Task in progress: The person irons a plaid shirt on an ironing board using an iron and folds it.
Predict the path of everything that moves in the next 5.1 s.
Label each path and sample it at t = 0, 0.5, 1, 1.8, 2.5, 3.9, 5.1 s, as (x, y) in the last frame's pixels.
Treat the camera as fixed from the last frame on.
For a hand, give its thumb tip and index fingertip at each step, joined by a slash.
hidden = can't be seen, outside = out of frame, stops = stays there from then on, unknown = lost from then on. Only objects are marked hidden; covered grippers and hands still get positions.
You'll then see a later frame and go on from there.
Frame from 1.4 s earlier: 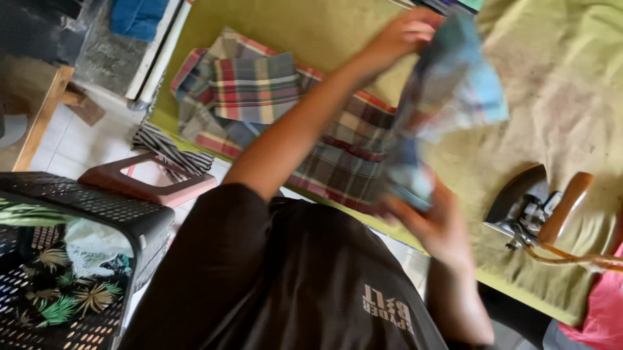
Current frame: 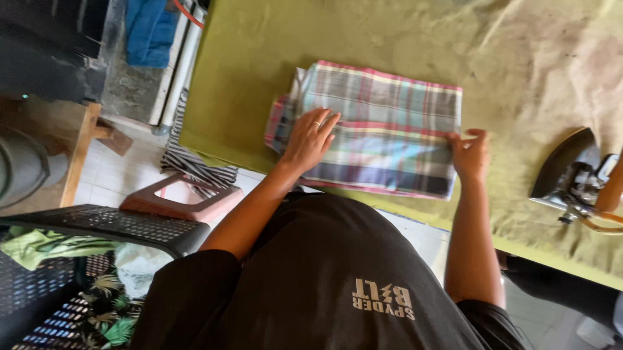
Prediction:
plaid garment: (375, 128) (387, 132) (390, 134) (379, 134) (376, 133) (386, 129) (381, 134)
left hand: (328, 132)/(336, 115) (323, 124)/(312, 124) (342, 120)/(340, 120) (338, 126)/(336, 119) (336, 146)/(330, 144) (347, 121)/(352, 131) (345, 140)/(352, 119)
right hand: (447, 134)/(463, 132) (349, 132)/(344, 124) (335, 145)/(344, 111) (365, 120)/(365, 103) (357, 113)/(355, 107) (417, 136)/(434, 109) (427, 134)/(441, 109)

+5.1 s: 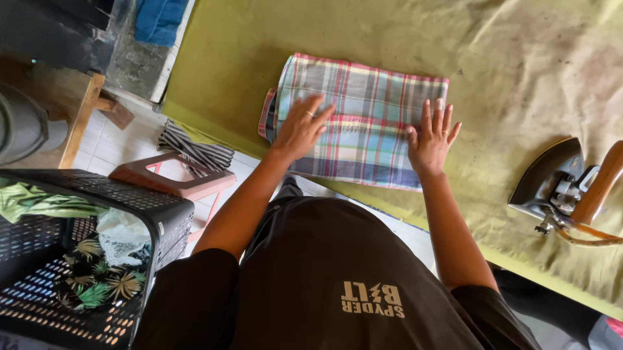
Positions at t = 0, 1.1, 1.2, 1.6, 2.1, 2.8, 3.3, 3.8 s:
plaid garment: (360, 122) (357, 121) (357, 121) (357, 121) (338, 125) (352, 131) (348, 119) (346, 114)
black iron with wooden handle: (563, 187) (563, 187) (563, 187) (563, 180) (371, 120) (311, 86) (391, 116) (425, 125)
left hand: (324, 124)/(331, 103) (313, 102)/(311, 75) (310, 100)/(306, 74) (270, 132)/(268, 136) (283, 161)/(270, 163) (286, 165)/(272, 157) (283, 164)/(271, 158) (280, 167)/(269, 163)
right hand: (406, 126)/(422, 102) (412, 122)/(439, 101) (422, 125)/(449, 105) (579, 187)/(622, 176) (384, 115)/(393, 97) (308, 77)/(313, 45) (397, 103)/(410, 79) (435, 120)/(445, 101)

